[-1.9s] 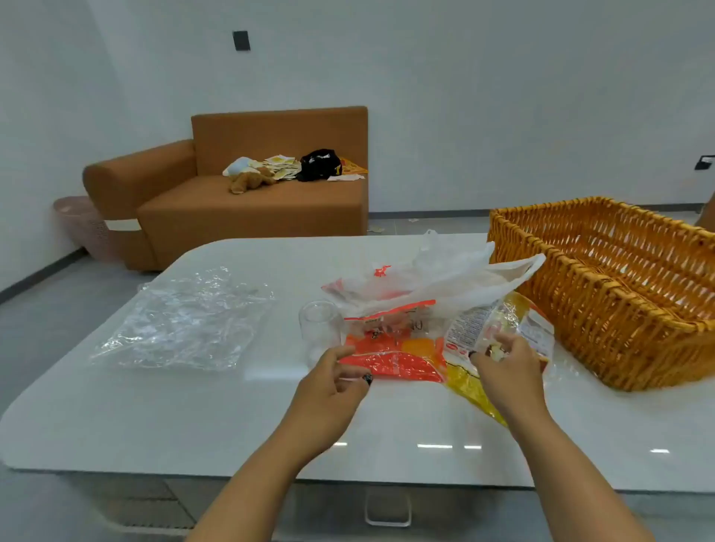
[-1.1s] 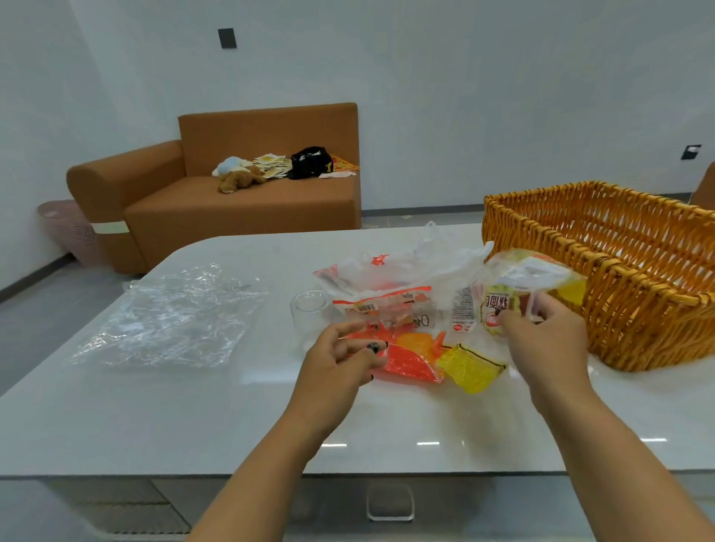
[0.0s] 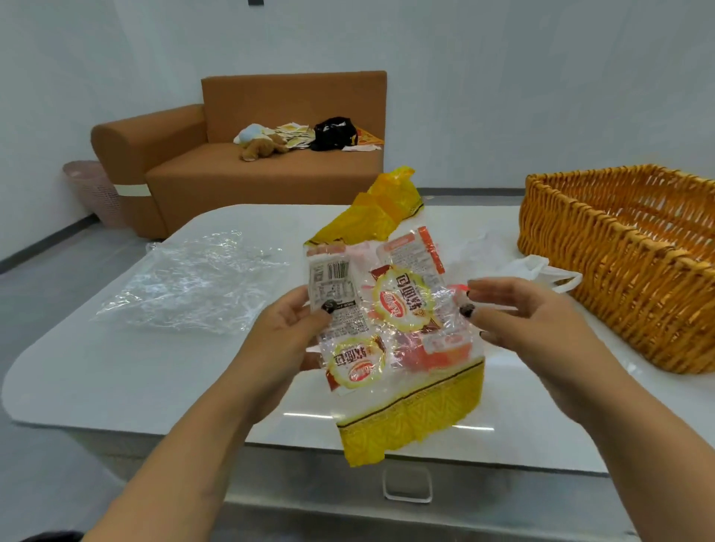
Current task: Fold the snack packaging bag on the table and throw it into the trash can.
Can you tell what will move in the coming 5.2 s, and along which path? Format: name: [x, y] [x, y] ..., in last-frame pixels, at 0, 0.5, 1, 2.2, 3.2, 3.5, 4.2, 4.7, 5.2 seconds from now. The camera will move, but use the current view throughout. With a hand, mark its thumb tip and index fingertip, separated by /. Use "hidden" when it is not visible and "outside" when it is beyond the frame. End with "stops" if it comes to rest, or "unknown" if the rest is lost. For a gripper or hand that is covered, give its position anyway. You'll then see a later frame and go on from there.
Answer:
yellow and clear bread bag: [389, 318] [378, 345] [362, 363] [372, 299] [377, 329] [391, 354] [388, 372] [401, 337] [390, 367]
left hand: [327, 312]/[344, 288] [320, 316]/[340, 294] [289, 333]/[315, 333] [292, 289]/[322, 306] [353, 352]/[351, 316] [349, 351]/[341, 292] [357, 343]/[374, 341] [345, 355]/[364, 325] [367, 351]/[339, 355]
right hand: [462, 310]/[462, 284] [437, 332]/[423, 333] [442, 347]/[403, 314] [404, 353]/[402, 351] [410, 323]/[409, 316] [431, 339]/[426, 337] [423, 364]/[402, 346] [456, 358]/[435, 331] [424, 372]/[417, 359]

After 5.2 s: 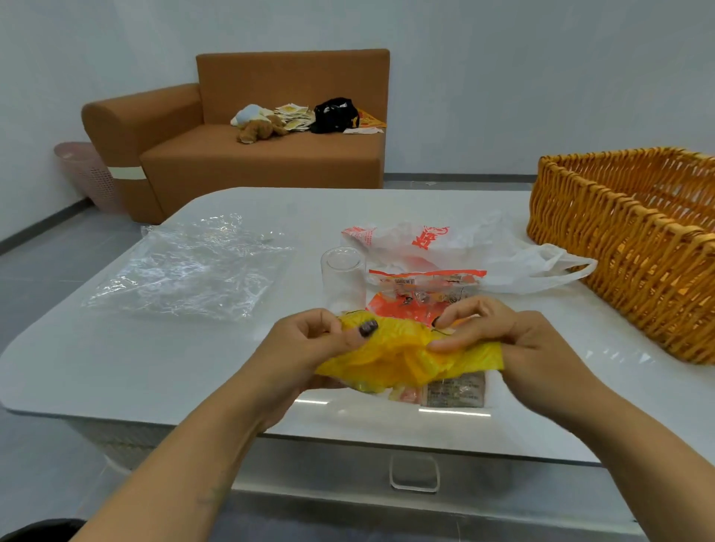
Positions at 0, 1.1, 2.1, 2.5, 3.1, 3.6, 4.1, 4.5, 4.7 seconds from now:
yellow and clear bread bag: [404, 355] [402, 345] [375, 345] [404, 357] [398, 317] [395, 347] [359, 302] [146, 457] outside
left hand: [379, 339]/[349, 342] [391, 344]/[382, 302] [372, 358]/[381, 344] [407, 369]/[418, 362] [380, 328]/[395, 306] [380, 326]/[382, 325] [344, 289]/[341, 279] [118, 469]/[118, 452] outside
right hand: [439, 361]/[433, 347] [410, 347]/[404, 336] [407, 373]/[394, 344] [405, 345]/[425, 354] [417, 311]/[409, 320] [404, 332]/[403, 335] [380, 308]/[382, 292] [226, 406]/[214, 384] [156, 506]/[149, 485]

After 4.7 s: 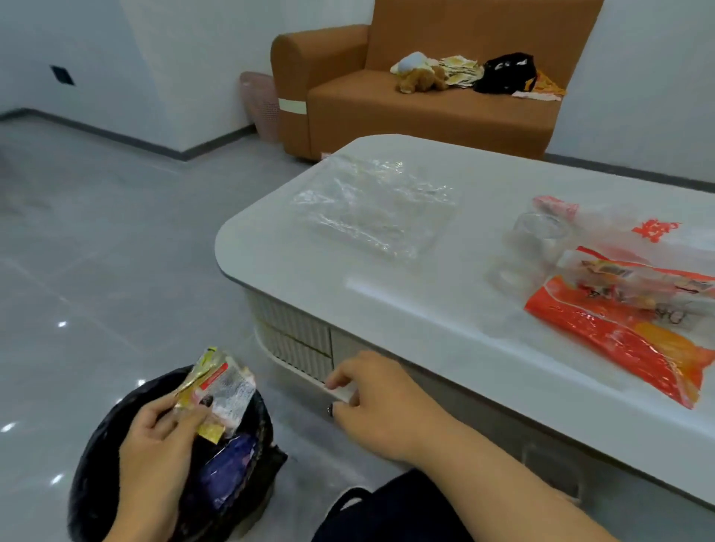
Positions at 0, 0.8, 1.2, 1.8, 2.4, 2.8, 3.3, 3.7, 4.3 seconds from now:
yellow and clear bread bag: [219, 391] [224, 445] [268, 465] [223, 519] hidden hidden hidden hidden hidden
red and orange snack bag: [626, 318] [626, 318] [626, 318] [626, 318] [626, 318] [626, 318] [585, 331] [590, 313] [545, 308]
left hand: [210, 407]/[199, 395] [218, 459]/[203, 449] [261, 481]/[245, 454] [250, 457]/[234, 432] [465, 324]/[486, 314] [619, 322]/[630, 315] [596, 335]/[592, 322] [613, 323]/[572, 316] [577, 273]/[591, 274]
right hand: [335, 393]/[325, 373] [295, 492]/[269, 476] [296, 533]/[283, 512] [298, 458]/[277, 443] [561, 369]/[546, 342] outside [705, 322]/[694, 311] outside [598, 376]/[591, 291]

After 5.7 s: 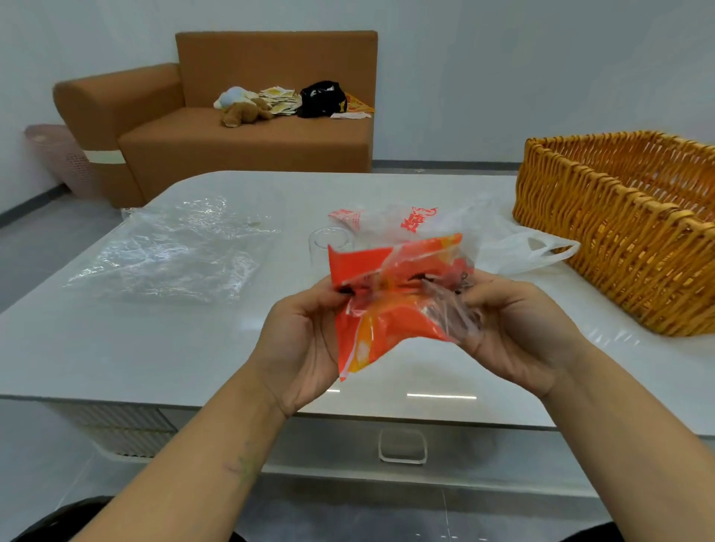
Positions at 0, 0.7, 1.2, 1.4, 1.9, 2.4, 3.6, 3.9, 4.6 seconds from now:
red and orange snack bag: [397, 300] [395, 314] [401, 309] [405, 304] [407, 333] [414, 310] [385, 306] [379, 300] [161, 426]
left hand: [354, 295]/[388, 272] [380, 309]/[370, 286] [380, 301]/[377, 290] [380, 295]/[382, 292] [378, 316]/[383, 312] [378, 303]/[377, 298] [364, 310]/[351, 280] [354, 298]/[346, 277] [176, 421]/[170, 407]
right hand: [452, 308]/[405, 265] [416, 303]/[415, 286] [408, 292]/[427, 262] [404, 286]/[426, 250] [406, 311]/[415, 258] [421, 307]/[407, 278] [407, 300]/[399, 280] [400, 296]/[398, 278] [240, 393]/[217, 375]

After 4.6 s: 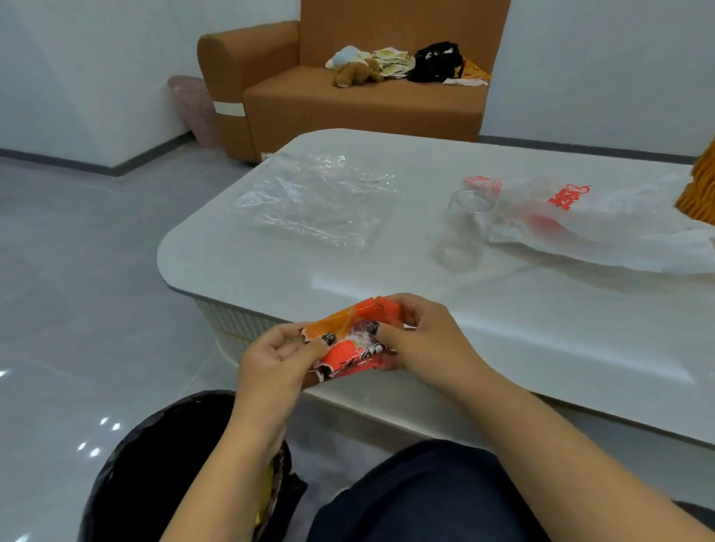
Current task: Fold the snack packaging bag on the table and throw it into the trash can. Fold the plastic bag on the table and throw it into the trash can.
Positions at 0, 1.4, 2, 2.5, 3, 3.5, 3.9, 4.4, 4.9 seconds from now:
red and orange snack bag: [352, 338] [213, 478] [181, 479] stops
clear plastic cup: [465, 229] [465, 229] [465, 229] [465, 229] [465, 229] [465, 229] [471, 214] [519, 242] [527, 261]
left hand: [325, 342]/[320, 329] [233, 522]/[227, 499] [257, 502]/[258, 481] [250, 520]/[250, 523] [304, 362]/[311, 380] [496, 239]/[500, 233] [507, 224]/[468, 173] [530, 216]/[492, 200] [553, 297]/[549, 191]
right hand: [382, 332]/[364, 311] [319, 423]/[294, 407] [314, 489]/[274, 462] [319, 497]/[297, 481] [402, 349]/[380, 327] [583, 304]/[574, 284] [576, 301]/[568, 285] [589, 238]/[565, 242] [563, 241]/[575, 221]

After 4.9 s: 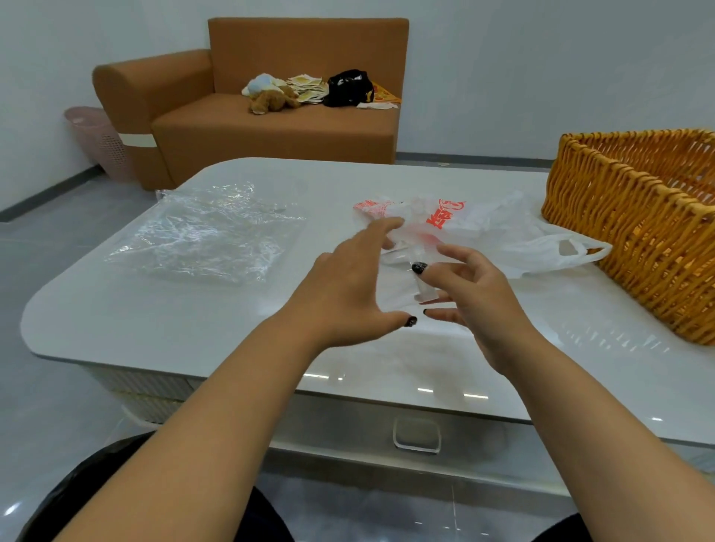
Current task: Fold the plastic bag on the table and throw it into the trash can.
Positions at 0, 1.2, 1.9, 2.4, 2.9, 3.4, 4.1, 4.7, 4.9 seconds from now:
clear plastic cup: [404, 279] [144, 481] [189, 509] hidden hidden hidden hidden hidden hidden
white plastic bag with red print: [492, 235] [492, 235] [492, 235] [492, 235] [492, 235] [465, 241] [410, 230] [403, 270] [410, 270]
left hand: [418, 315]/[401, 218] [143, 491]/[114, 457] [192, 513]/[167, 500] [206, 420]/[209, 400] [384, 275]/[381, 247] [430, 244]/[438, 197] [367, 201]/[374, 224] [442, 268]/[344, 238] [405, 293]/[385, 260]
right hand: [420, 262]/[436, 240] [209, 428]/[193, 407] [229, 437]/[210, 415] [251, 409]/[233, 381] [440, 286]/[446, 262] [500, 300]/[511, 278] [455, 287]/[501, 258] [464, 286]/[461, 274] [484, 276]/[472, 283]

